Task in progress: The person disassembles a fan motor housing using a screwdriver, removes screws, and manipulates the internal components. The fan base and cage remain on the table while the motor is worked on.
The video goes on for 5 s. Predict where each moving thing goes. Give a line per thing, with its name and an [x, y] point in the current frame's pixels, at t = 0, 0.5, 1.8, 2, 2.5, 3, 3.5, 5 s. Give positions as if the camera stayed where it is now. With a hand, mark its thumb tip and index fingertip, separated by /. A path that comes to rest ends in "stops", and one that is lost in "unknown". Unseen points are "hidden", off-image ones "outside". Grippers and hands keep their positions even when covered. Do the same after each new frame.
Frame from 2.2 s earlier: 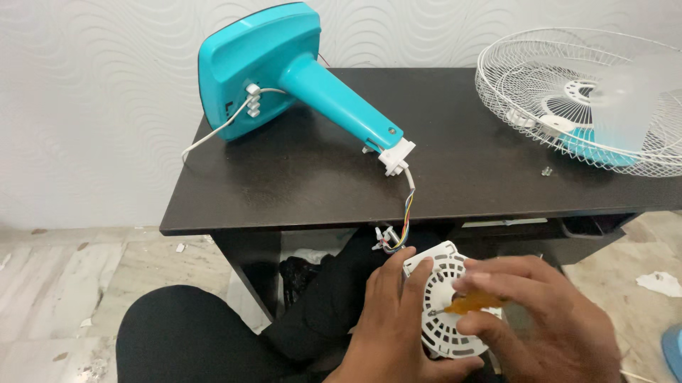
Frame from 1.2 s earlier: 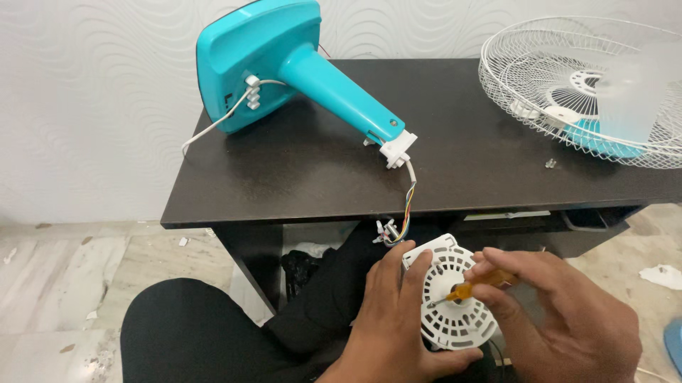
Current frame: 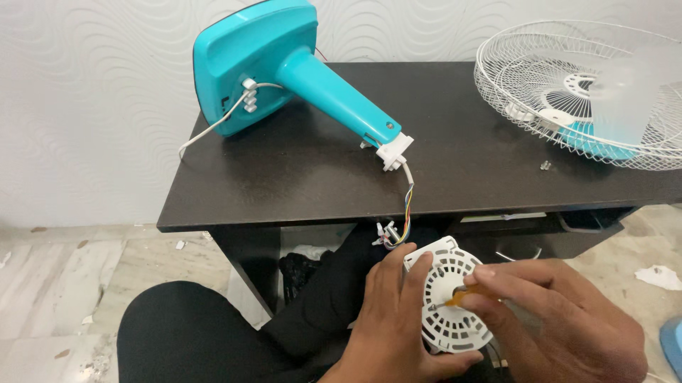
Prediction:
orange-handled screwdriver: [462, 298] [472, 298] [468, 301] [470, 302] [476, 296] [475, 303] [471, 297] [468, 312]
right hand: [470, 306]/[478, 269] [486, 316]/[492, 273] [467, 302]/[481, 278] [483, 304]/[501, 273] [486, 303]/[509, 271] [468, 309]/[494, 271] [469, 300]/[482, 265] [480, 331]/[475, 296]

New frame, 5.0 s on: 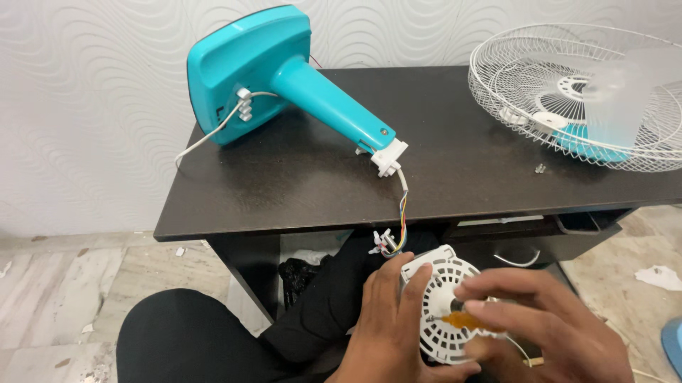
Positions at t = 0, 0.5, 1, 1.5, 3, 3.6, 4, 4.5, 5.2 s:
orange-handled screwdriver: [466, 320] [467, 322] [468, 319] [467, 317] [470, 312] [471, 307] [607, 299] [481, 334] [475, 330]
right hand: [478, 340]/[472, 305] [476, 336]/[484, 296] [495, 319]/[478, 295] [486, 342]/[473, 300] [476, 329]/[485, 285] [479, 317]/[483, 269] [540, 301]/[549, 246] [450, 335]/[453, 318] [446, 334]/[454, 314]

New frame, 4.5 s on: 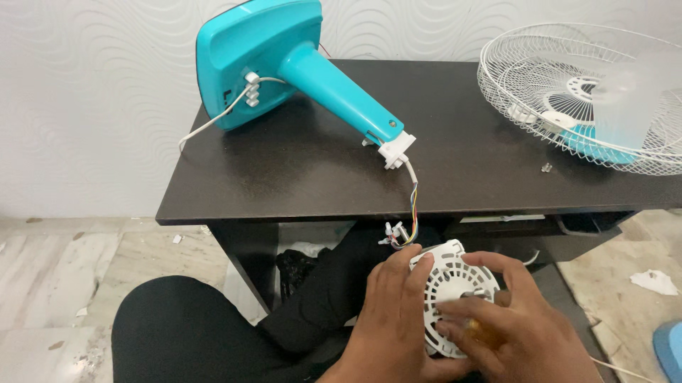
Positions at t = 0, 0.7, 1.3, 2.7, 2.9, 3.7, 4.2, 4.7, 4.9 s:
white fan motor housing: [455, 300] [456, 302] [464, 301] [465, 307] [466, 308] [464, 309] [464, 310] [467, 317] [469, 314]
orange-handled screwdriver: [481, 332] [475, 327] [478, 321] [473, 327] [476, 325] [481, 319] [499, 323] [501, 359] [500, 359]
left hand: [471, 354]/[425, 258] [474, 353]/[431, 261] [478, 360]/[448, 265] [475, 367]/[448, 268] [474, 368]/[451, 269] [484, 372]/[461, 274] [478, 375]/[461, 275] [455, 317]/[462, 275] [457, 320]/[461, 276]
right hand: [450, 331]/[453, 315] [447, 330]/[455, 311] [462, 331]/[473, 316] [455, 333]/[469, 310] [461, 335]/[471, 314] [465, 338]/[470, 308] [488, 334]/[490, 314] [479, 353]/[471, 328] [491, 360]/[481, 338]

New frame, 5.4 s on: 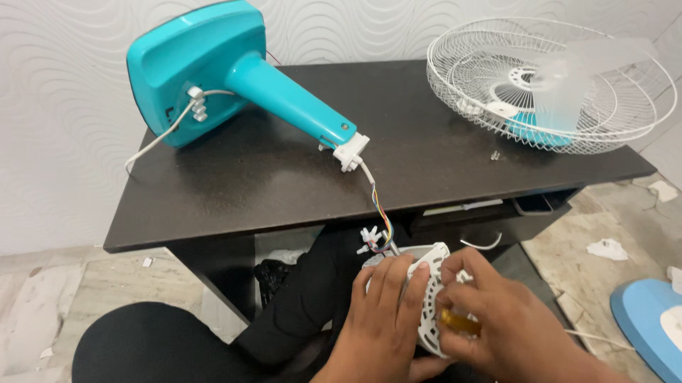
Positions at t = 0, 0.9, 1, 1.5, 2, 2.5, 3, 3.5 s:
white fan motor housing: [429, 300] [428, 294] [428, 292] [431, 291] [430, 291] [430, 293] [434, 285] [430, 284]
orange-handled screwdriver: [458, 321] [458, 310] [459, 308] [474, 313] [458, 313] [457, 322] [512, 291] [587, 189]
left hand: [448, 355]/[422, 265] [451, 354]/[429, 262] [452, 352]/[430, 260] [449, 352]/[426, 258] [446, 351]/[428, 258] [446, 351]/[428, 262] [440, 343]/[415, 251] [437, 340]/[401, 248]
right hand: [442, 336]/[448, 313] [452, 335]/[432, 297] [454, 333]/[440, 298] [461, 330]/[454, 311] [462, 334]/[448, 293] [459, 336]/[438, 309] [497, 304]/[473, 282] [554, 180]/[561, 171]

